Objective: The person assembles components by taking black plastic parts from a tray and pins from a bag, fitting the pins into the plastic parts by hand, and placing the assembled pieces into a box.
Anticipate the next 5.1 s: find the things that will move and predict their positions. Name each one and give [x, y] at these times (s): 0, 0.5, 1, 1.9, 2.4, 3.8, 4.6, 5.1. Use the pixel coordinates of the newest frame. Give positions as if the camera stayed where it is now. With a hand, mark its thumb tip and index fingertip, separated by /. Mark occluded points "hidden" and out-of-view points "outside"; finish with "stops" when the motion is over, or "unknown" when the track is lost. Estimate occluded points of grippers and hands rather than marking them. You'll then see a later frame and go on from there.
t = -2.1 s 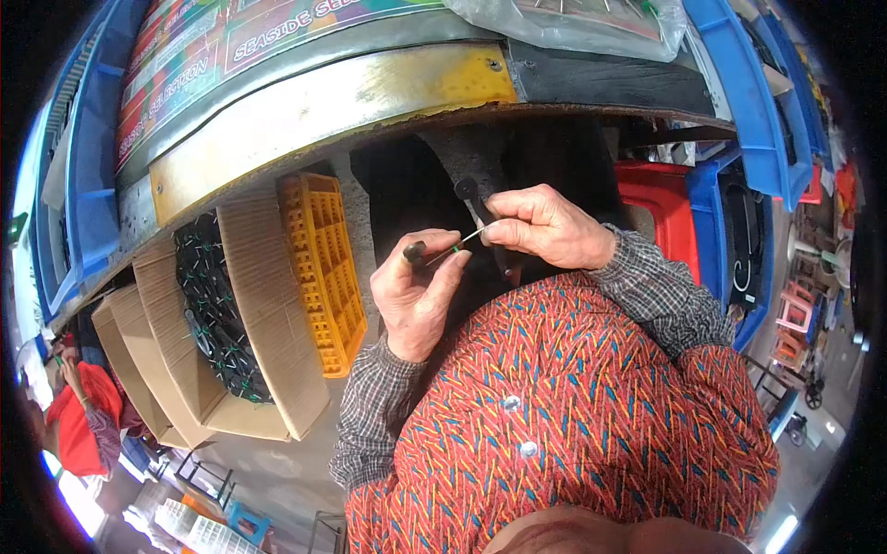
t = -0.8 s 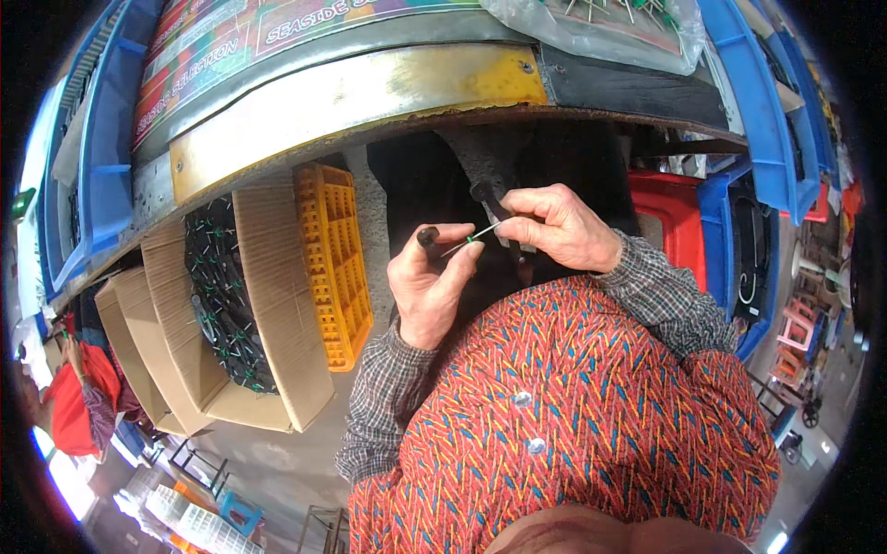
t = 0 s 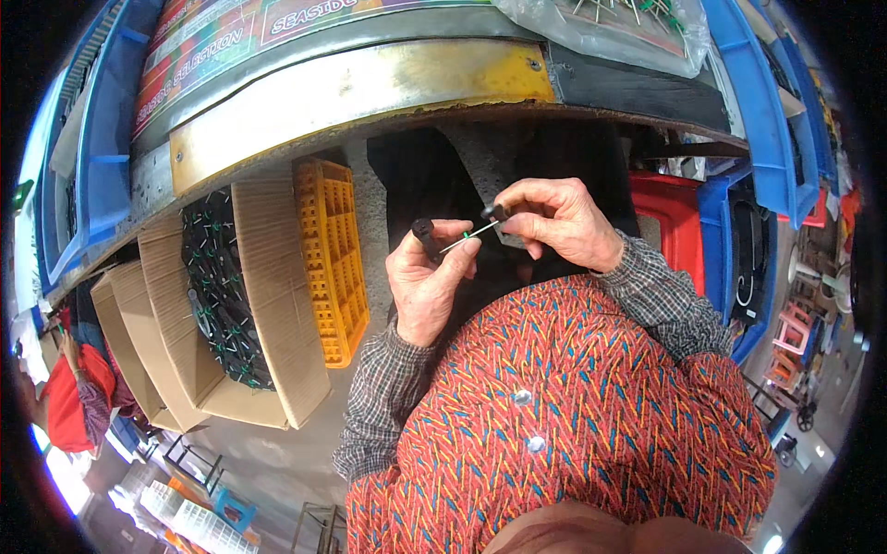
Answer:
black plastic arm with round end: [428, 241] [439, 253] [463, 268] [443, 257] [444, 253] [467, 237] [488, 260] [479, 258]
black plastic arm with round end: [507, 233] [507, 232] [507, 230] [501, 215] [548, 216] [557, 213] [546, 207] [539, 212]
metal pin with green gears: [467, 237] [476, 240] [490, 239] [478, 247] [487, 249] [505, 234] [516, 238] [510, 243]
left hand: [473, 246]/[465, 227] [480, 249]/[471, 232] [490, 256]/[487, 245] [481, 255]/[473, 236] [493, 259]/[485, 240] [509, 241]/[505, 226] [513, 252]/[505, 232] [509, 257]/[501, 240]
right hand: [505, 224]/[495, 215] [503, 219]/[506, 224] [499, 220]/[521, 239] [514, 232]/[497, 207] [547, 231]/[537, 213] [544, 231]/[543, 212] [541, 225]/[532, 217] [539, 226]/[530, 221]

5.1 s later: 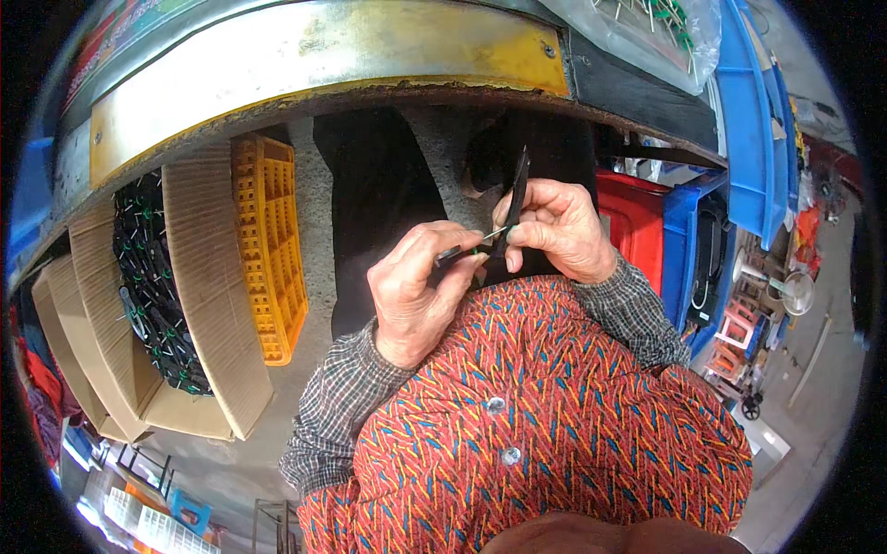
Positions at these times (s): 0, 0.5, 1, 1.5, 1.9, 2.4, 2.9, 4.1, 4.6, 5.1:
black plastic arm with round end: [443, 260] [464, 267] [436, 262] [432, 251] [439, 253] [432, 255] [429, 245] [435, 237] stops
black plastic arm with round end: [513, 212] [506, 213] [520, 213] [530, 210] [526, 215] [529, 213] [533, 212] [537, 209] [534, 214] [534, 215]
right hand: [512, 228]/[501, 220] [510, 220]/[505, 230] [525, 216]/[507, 218] [522, 228]/[509, 212] [513, 233]/[504, 216] [517, 232]/[510, 215] [519, 231]/[513, 213] [527, 227]/[518, 206] [518, 228]/[513, 211] [516, 230]/[513, 212]

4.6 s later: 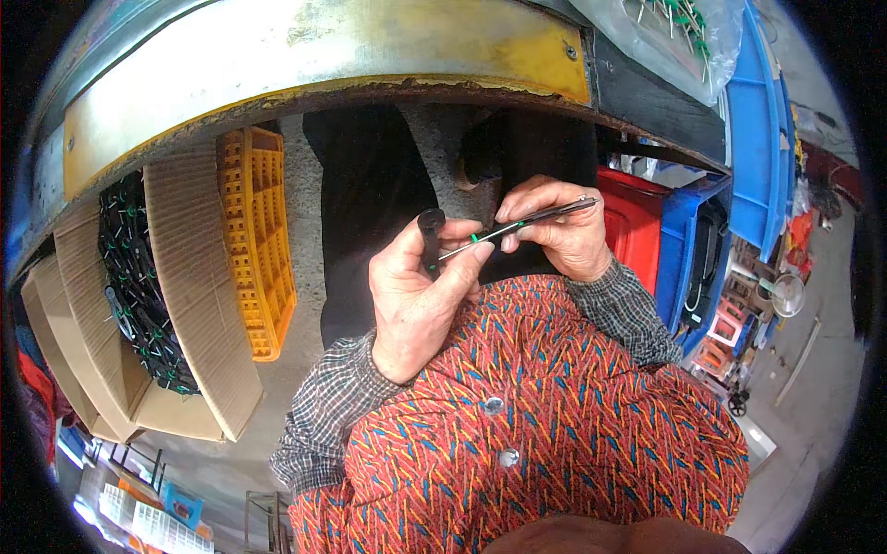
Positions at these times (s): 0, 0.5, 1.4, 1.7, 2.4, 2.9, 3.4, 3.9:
black plastic arm with round end: [434, 243] [437, 245] [448, 255] [421, 239] [438, 262] [450, 270] [413, 240] hidden
black plastic arm with round end: [535, 219] [535, 220] [507, 219] [501, 232] [493, 238] [493, 222] [493, 221] [503, 236]
right hand: [518, 233]/[514, 215] [515, 235]/[513, 217] [510, 232]/[503, 177] [517, 232]/[508, 189] [507, 242]/[504, 226] [502, 231]/[497, 231] [501, 229]/[501, 217] [495, 217]/[491, 240]

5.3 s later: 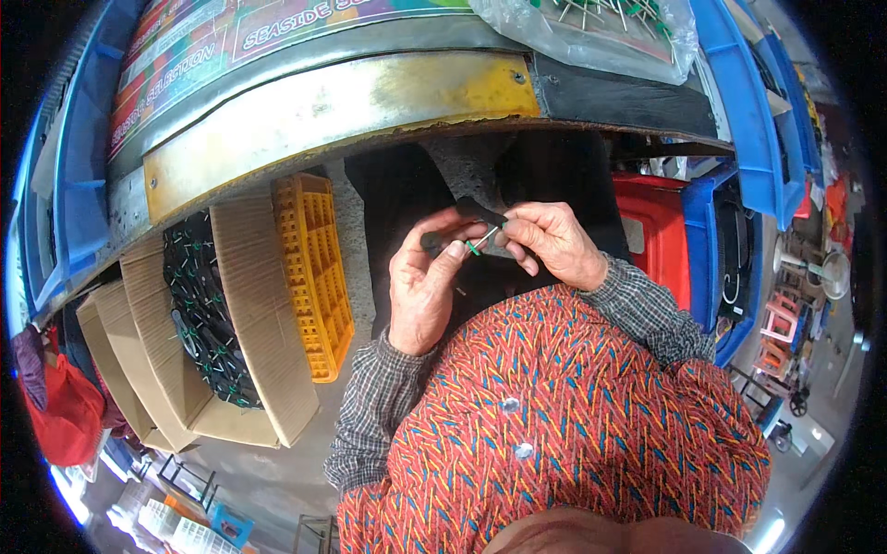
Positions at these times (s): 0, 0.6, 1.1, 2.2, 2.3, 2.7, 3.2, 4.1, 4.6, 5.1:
black plastic arm with round end: [439, 251] [448, 257] [463, 263] [467, 277] [467, 278] [467, 280] stops
black plastic arm with round end: [495, 222] [485, 200] [489, 188] [466, 202] [466, 203] [467, 203] [466, 206] stops
metal pin with green gears: [474, 247] [474, 235] [481, 227] [470, 239] [470, 240] [469, 241] [466, 244] stops
left hand: [459, 247]/[463, 219] [460, 235]/[452, 192] [476, 241]/[446, 170] [460, 222]/[447, 182] [459, 224]/[447, 183] [457, 223]/[446, 185] [454, 217]/[447, 190] [450, 214]/[445, 194] stops
right hand: [508, 221]/[503, 250] [481, 287]/[501, 182] [493, 264]/[502, 171] [481, 282]/[484, 186] [481, 283]/[483, 188] [480, 286]/[480, 192] [477, 288]/[478, 201] [477, 293]/[475, 209] stops

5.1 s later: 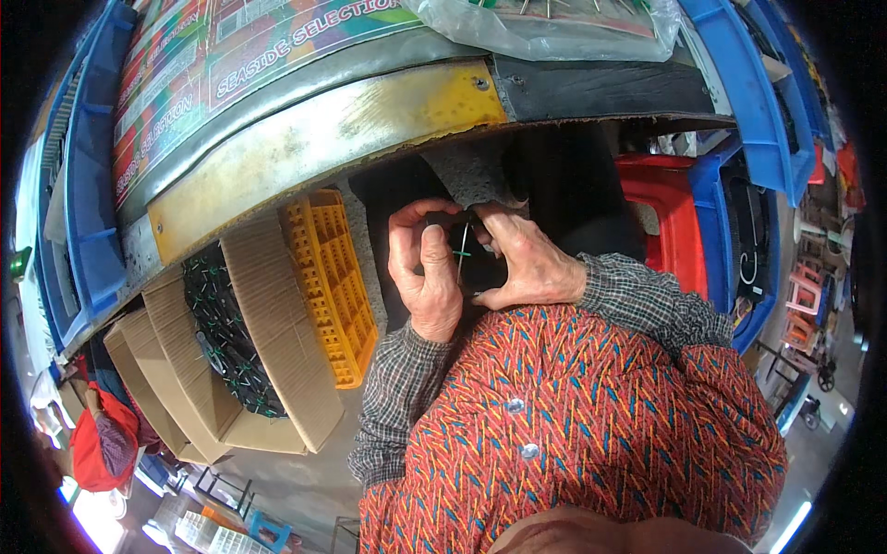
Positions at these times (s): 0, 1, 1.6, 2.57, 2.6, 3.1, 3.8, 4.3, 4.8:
black plastic arm with round end: [468, 292] [469, 294] [470, 292] [467, 291] [467, 292] [463, 280] [448, 265] [462, 290] [460, 296]
black plastic arm with round end: [456, 217] [456, 219] [456, 217] [458, 232] [457, 232] [464, 238] [461, 238] [465, 256] [467, 261]
metal pin with green gears: [462, 253] [461, 255] [462, 253] [458, 259] [457, 260] [458, 257] [457, 252] [468, 268] [467, 275]
left hand: [437, 227]/[436, 207] [425, 224]/[437, 211] [426, 223]/[437, 207] [428, 224]/[434, 223] [428, 223]/[433, 223] [431, 220]/[436, 228] [443, 256]/[429, 241] [452, 262]/[444, 243] [452, 264]/[452, 249]
right hand: [481, 297]/[471, 215] [481, 300]/[470, 216] [479, 300]/[469, 216] [477, 300]/[467, 231] [477, 300]/[467, 233] [474, 285]/[476, 252] [480, 272]/[476, 255] [484, 270]/[487, 273] [485, 281]/[487, 282]

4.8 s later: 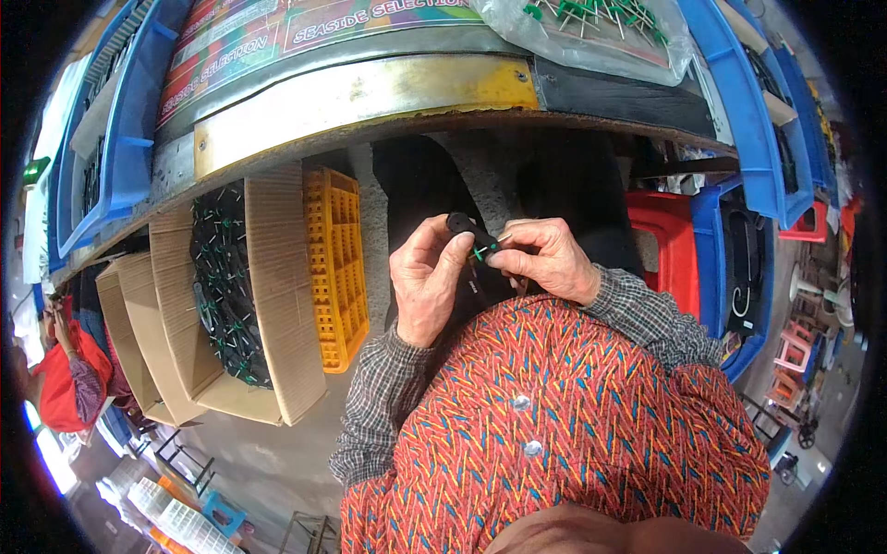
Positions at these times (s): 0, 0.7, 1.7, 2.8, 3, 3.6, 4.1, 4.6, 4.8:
right hand: [495, 262]/[496, 265] [487, 252]/[494, 255] [476, 255]/[482, 256] [474, 258]/[486, 263] [477, 256]/[484, 260] [473, 255]/[486, 260] [476, 260]/[477, 257] [476, 271]/[474, 257] [475, 270]/[475, 257]

